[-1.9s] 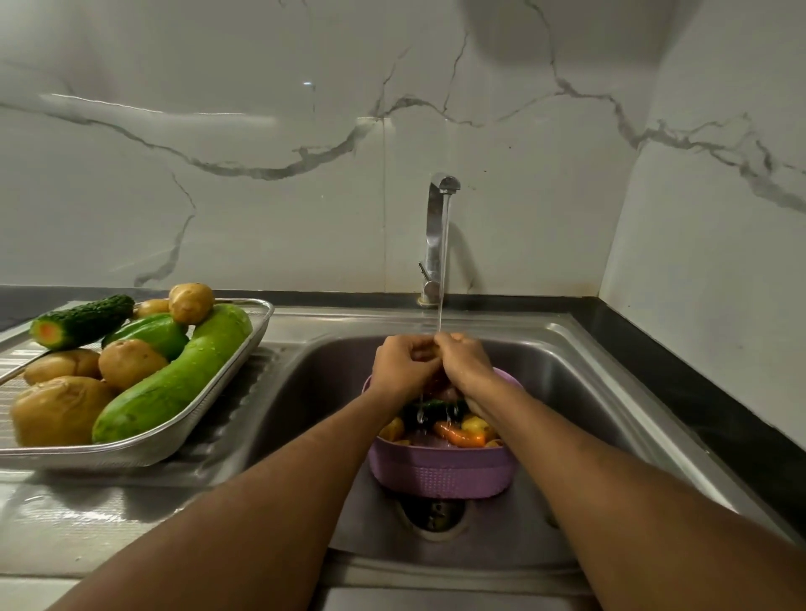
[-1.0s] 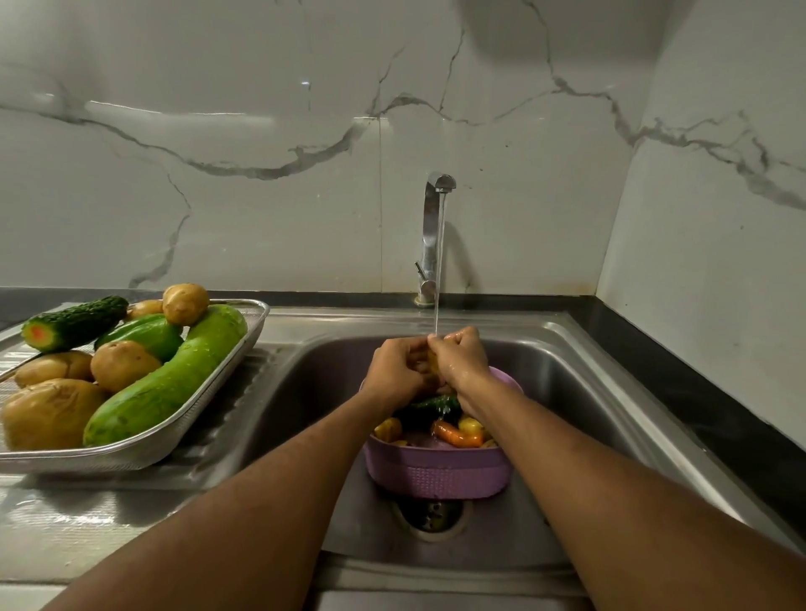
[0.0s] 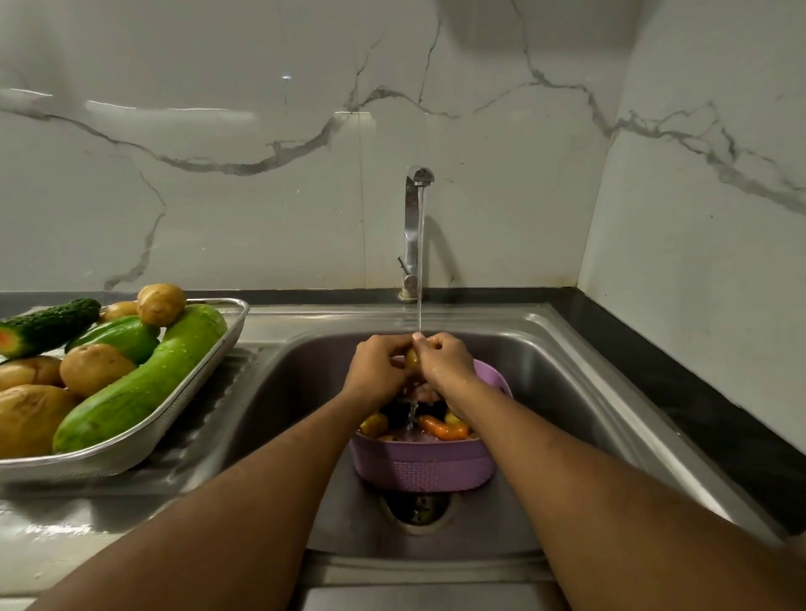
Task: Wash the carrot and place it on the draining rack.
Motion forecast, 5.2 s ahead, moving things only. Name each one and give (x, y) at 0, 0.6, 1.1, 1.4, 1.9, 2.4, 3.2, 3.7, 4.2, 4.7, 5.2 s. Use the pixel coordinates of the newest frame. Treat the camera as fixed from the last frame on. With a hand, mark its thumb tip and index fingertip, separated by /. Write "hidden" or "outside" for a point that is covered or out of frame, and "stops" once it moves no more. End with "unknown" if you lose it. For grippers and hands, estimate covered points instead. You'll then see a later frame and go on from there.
small oblong yellow potato: (412, 360) (409, 340) (412, 348) (416, 347) (416, 351) (421, 329) (420, 351) (421, 347) (421, 339) (420, 338) (410, 343)
left hand: (414, 366)/(424, 348) (413, 358)/(417, 350) (414, 358)/(418, 337) (417, 357)/(420, 326) (412, 360)/(418, 335) (410, 329)/(424, 348) (404, 331)/(420, 338) (407, 333)/(424, 341) (428, 333)/(428, 336) (430, 337)/(431, 337) (392, 321)/(412, 339)
right hand: (419, 334)/(419, 346) (414, 335)/(412, 327) (417, 325)/(412, 334) (419, 325)/(413, 332) (416, 334)/(405, 343) (409, 331)/(410, 310) (419, 370)/(410, 337) (413, 368)/(410, 346) (420, 360)/(417, 347) (417, 356)/(419, 345) (406, 359)/(406, 349)

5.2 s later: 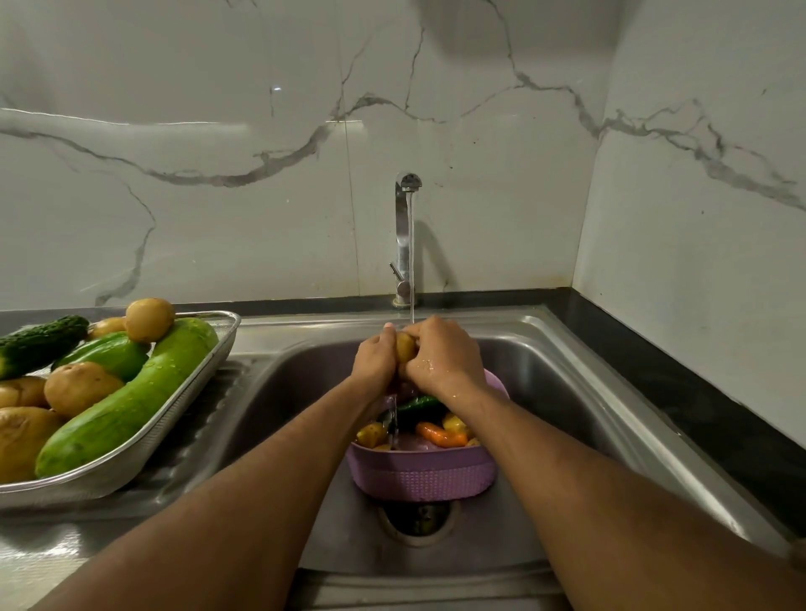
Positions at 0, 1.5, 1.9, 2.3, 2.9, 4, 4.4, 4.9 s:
small oblong yellow potato: (405, 348) (410, 344) (415, 346) (410, 344) (416, 350) (406, 340) (422, 346) (419, 346)
left hand: (387, 325)/(408, 343) (405, 347)/(418, 333) (404, 343)/(413, 332) (397, 342)/(404, 332) (399, 334)/(409, 340) (389, 323)/(427, 361) (404, 327)/(433, 371) (397, 329)/(424, 366)
right hand: (402, 364)/(402, 354) (414, 323)/(413, 341) (415, 332)/(421, 338) (412, 344)/(409, 334) (419, 332)/(413, 343) (409, 319)/(408, 328) (427, 315)/(424, 341) (430, 314)/(428, 346)

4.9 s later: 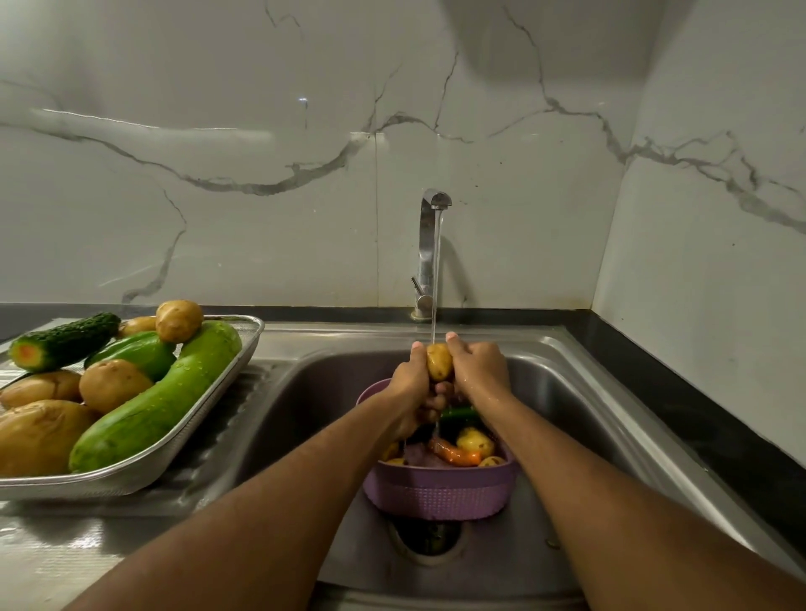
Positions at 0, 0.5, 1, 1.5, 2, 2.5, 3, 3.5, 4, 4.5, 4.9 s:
small oblong yellow potato: (438, 362) (423, 358) (436, 346) (431, 349) (437, 375) (432, 356) (439, 338) (440, 400) (423, 393) (214, 343) (79, 341)
left hand: (418, 343)/(443, 382) (404, 342)/(434, 380) (431, 332)/(436, 344) (412, 325)/(431, 333) (428, 348)/(437, 361) (420, 334)/(424, 364) (420, 322)/(435, 354) (429, 390)/(428, 393) (434, 411)/(423, 389) (219, 366)/(226, 310) (80, 345)/(93, 320)
right hand: (451, 330)/(447, 362) (429, 343)/(427, 344) (452, 335)/(441, 345) (446, 341)/(439, 339) (439, 348)/(432, 365) (443, 322)/(444, 366) (455, 305)/(444, 337) (443, 364)/(448, 399) (427, 354)/(424, 391) (425, 399)/(420, 400) (428, 410)/(422, 405)

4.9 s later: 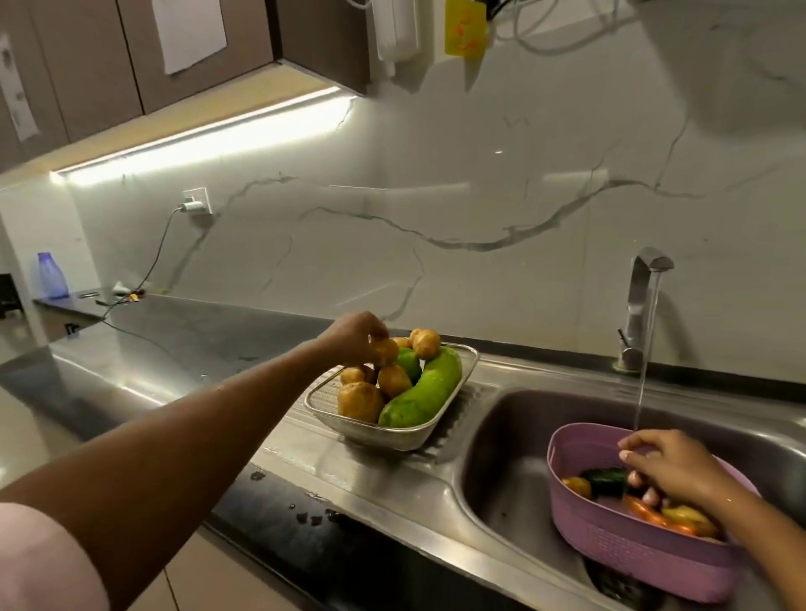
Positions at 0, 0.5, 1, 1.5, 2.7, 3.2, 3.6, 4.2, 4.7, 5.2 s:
small orange carrot: (655, 518) (655, 518) (655, 518) (655, 518) (660, 489) (640, 473) (646, 460) (649, 442) (652, 428) (639, 434)
left hand: (384, 353)/(388, 338) (394, 349)/(407, 323) (653, 451)/(654, 439) (665, 552)/(652, 547) (627, 447)/(618, 463) (646, 421)/(663, 436) (643, 417)/(663, 435) (639, 401)/(648, 429) (655, 435)/(655, 424) (645, 443)/(642, 422)
right hand: (631, 462)/(624, 455) (632, 466)/(625, 454) (668, 454)/(667, 467) (677, 499)/(681, 497) (639, 479)/(659, 501) (641, 491)/(636, 484) (647, 489)/(640, 494) (641, 481)/(626, 480) (654, 477)/(638, 471) (658, 477)/(645, 479)

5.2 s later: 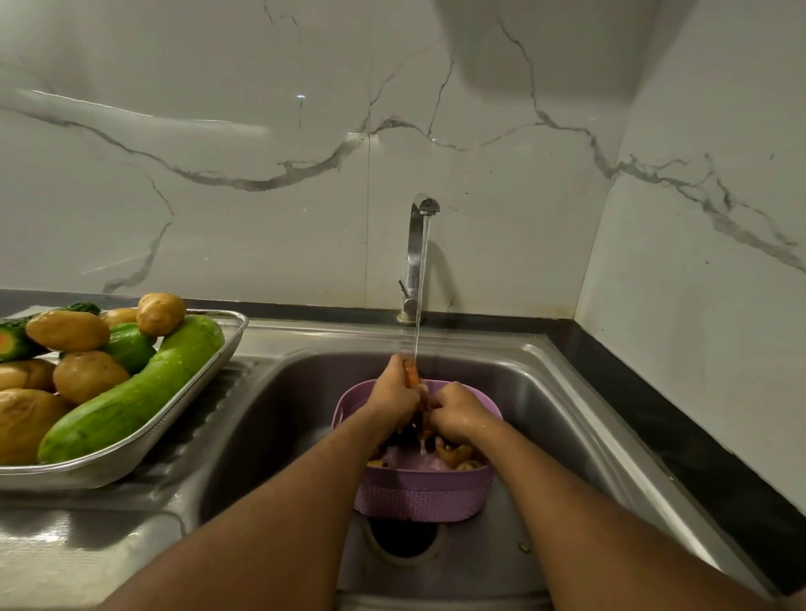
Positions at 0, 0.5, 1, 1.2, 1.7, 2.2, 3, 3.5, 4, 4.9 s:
small orange carrot: (414, 384) (419, 390) (423, 405) (413, 406) (416, 402) (417, 400) (409, 409) (424, 388) (420, 382) (411, 370)
left hand: (422, 389)/(419, 369) (427, 395)/(427, 378) (426, 396)/(431, 396) (413, 373)/(414, 384) (419, 389)/(416, 386) (417, 404)/(417, 393) (413, 386)/(404, 398) (410, 377)/(425, 381) (407, 374)/(425, 372) (402, 367)/(424, 371)
right hand: (432, 419)/(421, 424) (432, 428)/(426, 436) (426, 432)/(424, 446) (411, 425)/(413, 445) (418, 418)/(417, 438) (425, 420)/(425, 440) (416, 422)/(414, 442) (421, 395)/(419, 385) (422, 357)/(416, 385) (419, 361)/(409, 388)

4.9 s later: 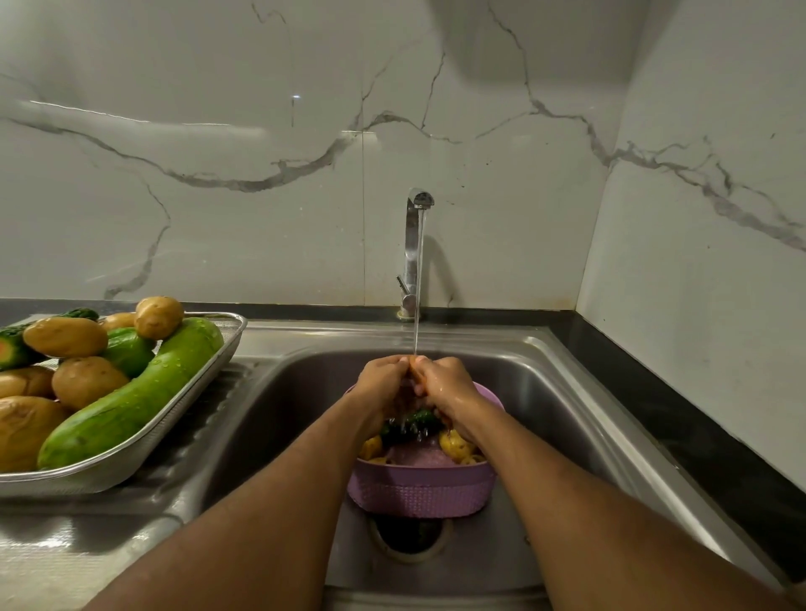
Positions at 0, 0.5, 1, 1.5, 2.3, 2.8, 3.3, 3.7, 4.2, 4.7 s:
small orange carrot: (412, 367) (418, 371) (425, 375) (422, 382) (419, 393) (412, 381) (404, 368) (399, 366) (395, 362) (421, 365)
left hand: (403, 364)/(425, 367) (406, 350)/(425, 354) (407, 361)/(431, 355) (417, 365)/(431, 360) (401, 374)/(416, 368) (401, 355)/(417, 372) (386, 353)/(406, 363) (376, 350)/(392, 361) (370, 351)/(385, 359) (405, 355)/(415, 381)
right hand: (420, 357)/(410, 384) (413, 345)/(410, 356) (424, 352)/(409, 368) (425, 350)/(412, 364) (409, 384)/(417, 365) (411, 351)/(418, 386) (402, 363)/(404, 381) (409, 357)/(411, 381) (411, 350)/(418, 384) (424, 357)/(419, 371)

